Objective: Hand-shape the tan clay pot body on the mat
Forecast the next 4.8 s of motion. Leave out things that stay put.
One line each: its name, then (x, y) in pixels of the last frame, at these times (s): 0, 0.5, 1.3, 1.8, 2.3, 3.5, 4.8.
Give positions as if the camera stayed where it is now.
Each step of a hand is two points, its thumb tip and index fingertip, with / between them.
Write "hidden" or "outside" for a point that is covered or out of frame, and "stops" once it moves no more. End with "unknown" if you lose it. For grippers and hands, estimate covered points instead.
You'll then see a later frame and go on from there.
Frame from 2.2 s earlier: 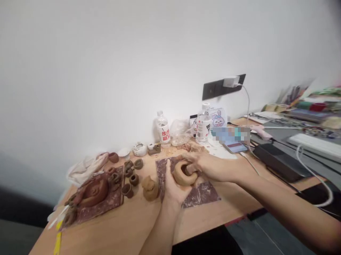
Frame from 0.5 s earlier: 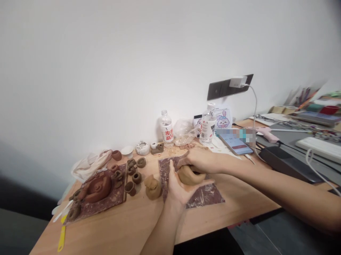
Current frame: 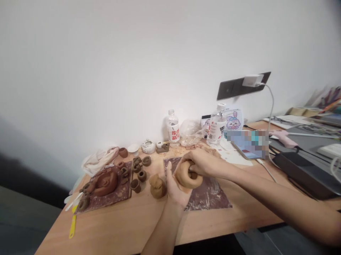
left hand: (172, 162)/(185, 160) (174, 160)/(183, 160) (172, 159)/(188, 160) (173, 160)/(183, 160) (168, 160)/(187, 157) (176, 160)/(192, 160) (164, 191)/(152, 172)
right hand: (194, 169)/(186, 170) (184, 170)/(183, 175) (191, 167)/(186, 173) (188, 169)/(181, 173) (193, 162)/(188, 164) (191, 167)/(194, 171) (191, 172)/(183, 169)

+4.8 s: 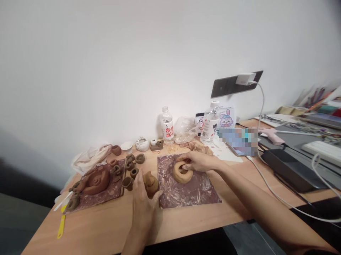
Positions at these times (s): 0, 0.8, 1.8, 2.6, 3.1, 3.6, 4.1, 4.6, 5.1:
tan clay pot body: (183, 171) (183, 172) (177, 176) stops
rough lump of tan clay: (151, 184) (113, 212) (111, 216) stops
clay-smeared purple work mat: (186, 181) (186, 181) (179, 189) stops
left hand: (156, 189)/(144, 170) (115, 210)/(106, 191) (157, 163)/(162, 155) (157, 166)/(164, 156) (184, 189)/(168, 155) (181, 182)/(174, 159) (182, 189)/(174, 159) (185, 190)/(173, 158) (183, 186)/(172, 158)
right hand: (184, 169)/(176, 167) (204, 162)/(200, 164) (187, 151)/(175, 155) (175, 194)/(170, 154) (179, 195)/(169, 158) (181, 194)/(169, 158) (189, 186)/(170, 161) stops

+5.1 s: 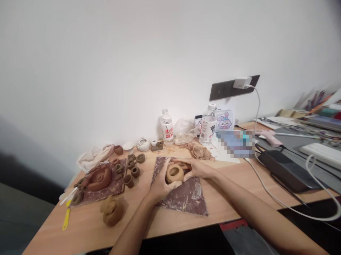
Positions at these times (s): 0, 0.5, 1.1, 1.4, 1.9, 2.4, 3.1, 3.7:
left hand: (180, 183)/(171, 157) (178, 183)/(170, 158) (178, 180)/(171, 159) (175, 177)/(170, 159) (177, 182)/(172, 160) (177, 184)/(174, 160) (178, 184)/(177, 165) (178, 184)/(177, 166)
right hand: (185, 183)/(171, 161) (184, 185)/(170, 161) (180, 175)/(171, 164) (180, 171)/(172, 164) (181, 164)/(176, 156) (182, 183)/(162, 163) (181, 184)/(163, 162) (180, 181)/(163, 160)

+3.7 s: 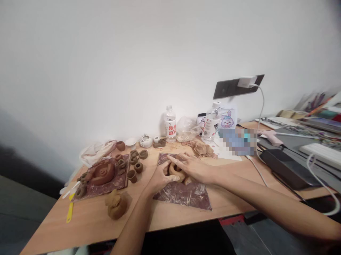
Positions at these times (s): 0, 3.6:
left hand: (183, 179)/(181, 161) (183, 183)/(164, 151)

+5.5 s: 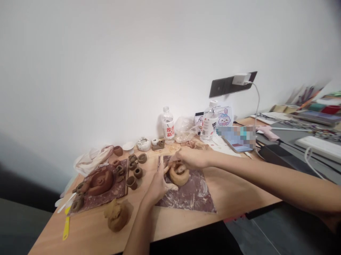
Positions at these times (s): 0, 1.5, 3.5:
left hand: (183, 187)/(161, 153) (182, 186)/(165, 154) (184, 188)/(171, 156)

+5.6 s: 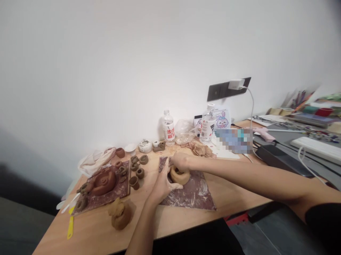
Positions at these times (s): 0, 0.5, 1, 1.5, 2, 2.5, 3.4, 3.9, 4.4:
left hand: (185, 187)/(168, 156) (186, 188)/(169, 156) (185, 188)/(165, 155) (186, 187)/(166, 155) (187, 187)/(167, 154) (184, 183)/(167, 154) (178, 169)/(183, 171) (181, 167)/(182, 175) (183, 167)/(181, 174)

